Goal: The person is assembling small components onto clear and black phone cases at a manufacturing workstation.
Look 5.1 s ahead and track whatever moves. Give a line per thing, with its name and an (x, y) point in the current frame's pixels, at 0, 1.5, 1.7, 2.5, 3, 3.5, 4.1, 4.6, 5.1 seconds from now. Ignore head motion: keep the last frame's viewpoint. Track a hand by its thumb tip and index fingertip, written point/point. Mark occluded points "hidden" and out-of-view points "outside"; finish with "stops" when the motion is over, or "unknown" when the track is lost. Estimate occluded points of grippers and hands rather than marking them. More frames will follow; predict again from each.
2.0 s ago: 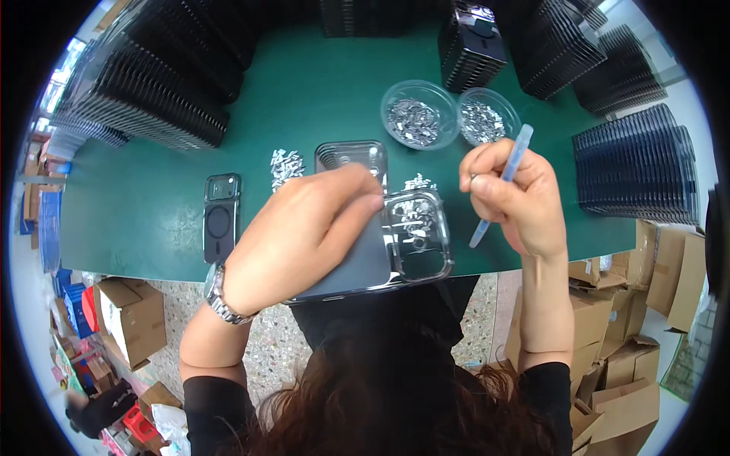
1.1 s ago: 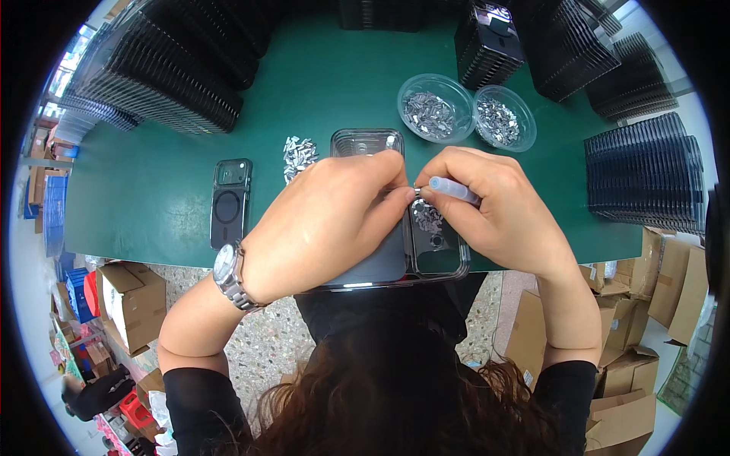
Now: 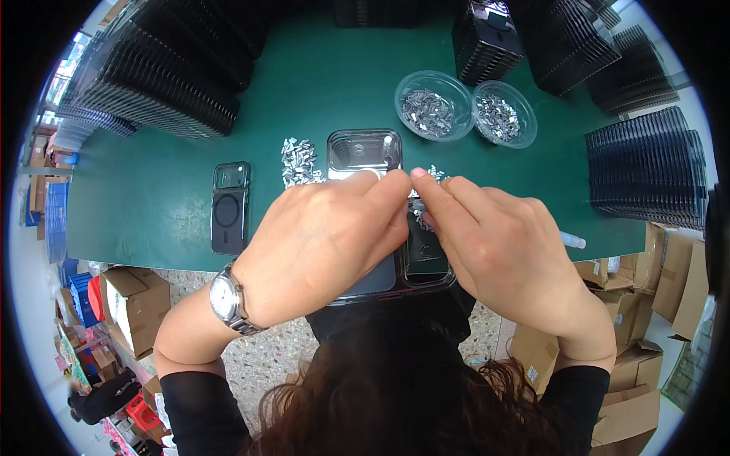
light blue pen-shaped tool: (508, 223) (465, 114) (463, 113) (494, 146) (437, 163) (449, 164) (476, 187) (506, 136) (487, 193)
clear and black phone case: (371, 251) (307, 253) (318, 252) (379, 231) (395, 230) (383, 229) (346, 234) (268, 195) (233, 208)
left hand: (389, 217)/(389, 202) (290, 211)/(291, 202) (307, 209)/(308, 199) (383, 189)/(378, 180) (394, 187)/(383, 183) (397, 192)/(382, 185) (371, 197)/(354, 189) (252, 253)/(256, 177) (251, 219)/(210, 196)
right hand: (444, 224)/(424, 178) (430, 119)/(431, 110) (433, 116)/(437, 107) (445, 162)/(438, 155) (425, 181)/(428, 166) (433, 183)/(434, 159) (404, 193)/(410, 169) (506, 129)/(501, 82) (479, 190)/(480, 173)

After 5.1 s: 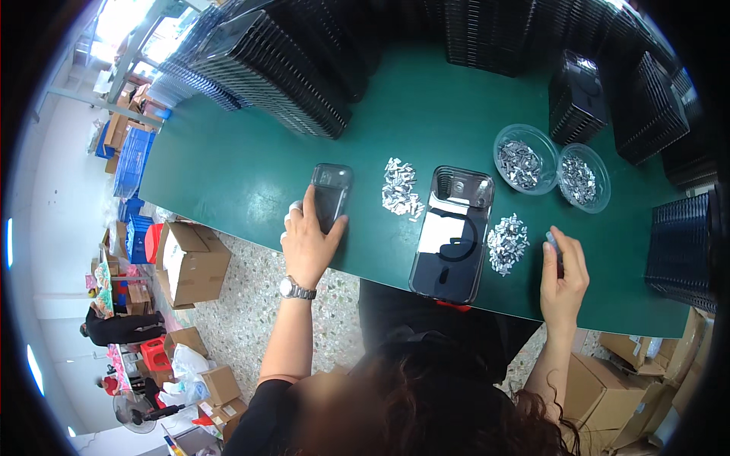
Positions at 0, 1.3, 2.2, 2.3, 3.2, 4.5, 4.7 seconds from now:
light blue pen-shaped tool: (555, 250) (552, 274) (534, 231) (533, 230) (550, 254) (533, 257) (527, 252)
clear and black phone case: (452, 234) (451, 193) (456, 262) (455, 261) (449, 267) (417, 281) (412, 278)
left hand: (342, 220)/(309, 188) (453, 206)/(431, 108) (458, 225)/(459, 216) (462, 226)/(461, 218) (466, 241)/(471, 229) (441, 249)/(445, 237) (433, 244)/(436, 232)
right hand: (550, 245)/(554, 230) (532, 249)/(536, 236) (503, 236)/(501, 222) (500, 235)/(500, 223) (505, 255)/(500, 216) (481, 254)/(471, 221) (474, 247)/(466, 226)

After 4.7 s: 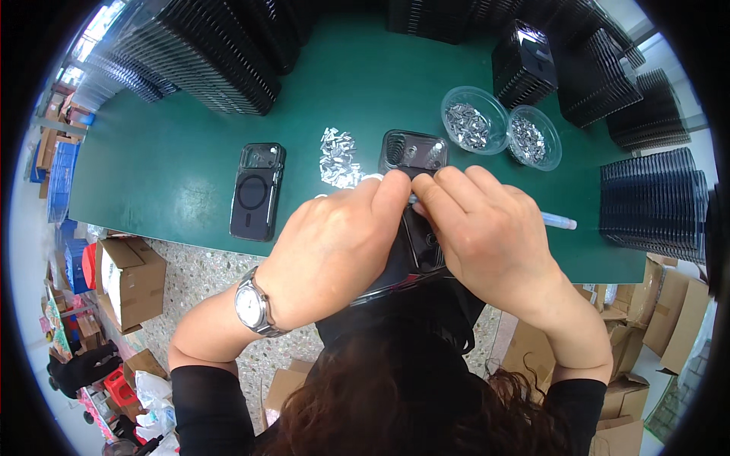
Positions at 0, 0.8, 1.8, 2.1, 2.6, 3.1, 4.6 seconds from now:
light blue pen-shaped tool: (494, 211) (370, 118) (351, 160) (361, 138) (355, 158) (388, 144) (475, 128)
clear and black phone case: (376, 253) (317, 263) (332, 230) (339, 227) (338, 228) (337, 225) (251, 191)
left hand: (388, 213)/(391, 199) (309, 229)/(312, 225) (320, 194)/(321, 190) (323, 191)/(327, 188) (326, 190)/(325, 183) (324, 186)/(331, 166) (270, 192)/(233, 165)
right hand: (434, 212)/(424, 189) (347, 150)/(340, 141) (344, 172)/(337, 161) (355, 160)/(356, 151) (350, 171)/(342, 162) (366, 167)/(353, 154) (461, 126)/(456, 99)

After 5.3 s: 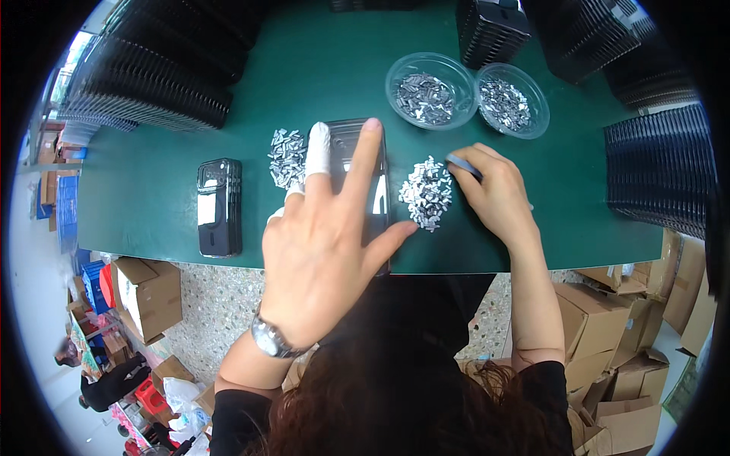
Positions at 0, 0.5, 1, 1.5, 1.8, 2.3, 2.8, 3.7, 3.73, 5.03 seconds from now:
light blue pen-shaped tool: (485, 180) (477, 174) (480, 150) (336, 191) (333, 179) (316, 181) (307, 187) (330, 165) (325, 164) (277, 175)
clear and black phone case: (351, 194) (191, 195) (294, 230) (292, 247) (288, 246) (276, 257) (272, 258) (261, 251) (260, 251) (258, 260)
left hand: (393, 226)/(359, 125) (149, 203)/(161, 128) (278, 201)/(280, 189) (297, 209)/(304, 199) (299, 206)/(299, 200) (285, 212)/(286, 199) (285, 209)/(290, 196) (271, 218)/(270, 207) (270, 219)/(269, 208) (264, 226)/(264, 212)
right hand: (457, 167)/(456, 160) (451, 163)/(454, 162) (436, 154)/(439, 144) (349, 197)/(318, 184) (334, 188)/(318, 177) (304, 194)/(303, 183) (309, 193)/(302, 184) (299, 201)/(285, 184) (296, 201)/(282, 184) (279, 205)/(259, 201)

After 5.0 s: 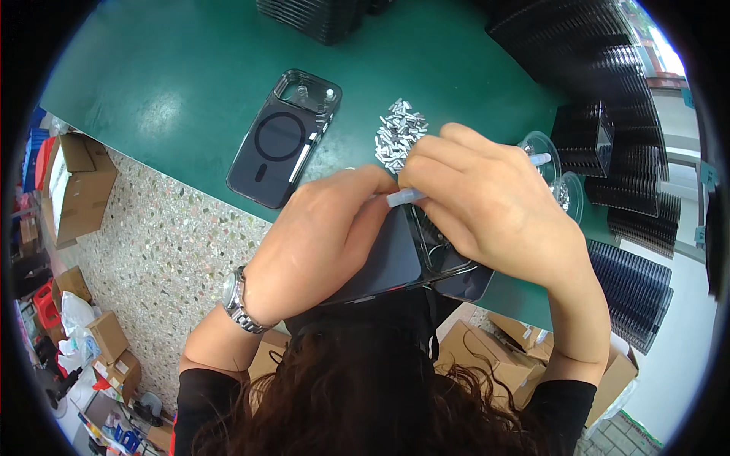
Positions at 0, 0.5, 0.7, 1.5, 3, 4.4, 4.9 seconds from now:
light blue pen-shaped tool: (468, 179) (479, 198) (477, 199) (505, 207) (528, 215) (573, 243) (575, 223)
clear and black phone case: (388, 251) (402, 263) (403, 261) (390, 252) (411, 247) (453, 223) (289, 118)
left hand: (382, 204)/(386, 188) (403, 217)/(407, 206) (404, 216)/(411, 202) (398, 199)/(394, 191) (436, 192)/(431, 191) (462, 273)/(433, 181) (304, 146)/(260, 81)
right hand: (433, 200)/(425, 186) (440, 215)/(442, 200) (440, 215)/(441, 198) (451, 218)/(447, 200) (466, 204)/(465, 159) (514, 230)/(545, 206) (570, 214)/(580, 196)

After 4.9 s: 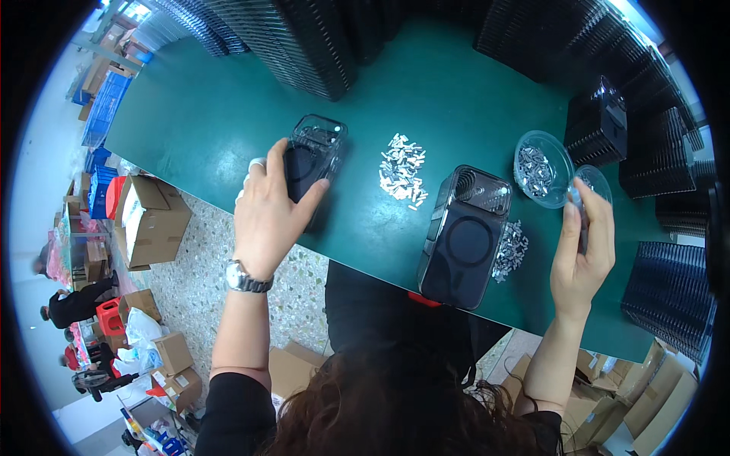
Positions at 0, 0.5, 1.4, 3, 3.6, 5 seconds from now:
light blue pen-shaped tool: (578, 213) (549, 263) (559, 244) (504, 239) (514, 239) (463, 138)
clear and black phone case: (306, 165) (303, 184) stops
clear and black phone case: (467, 238) (467, 238) (345, 194) (413, 282) (403, 277) (362, 261)
left hand: (320, 185)/(281, 141) (317, 202)/(273, 142) (297, 171)/(345, 105) (435, 243)/(431, 234) (421, 243)/(418, 235) (365, 234)/(366, 226)
right hand: (573, 205)/(576, 182) (541, 256)/(545, 244) (542, 238)/(544, 236) (468, 245)/(465, 228) (462, 251)/(452, 219) (435, 154)/(436, 146)

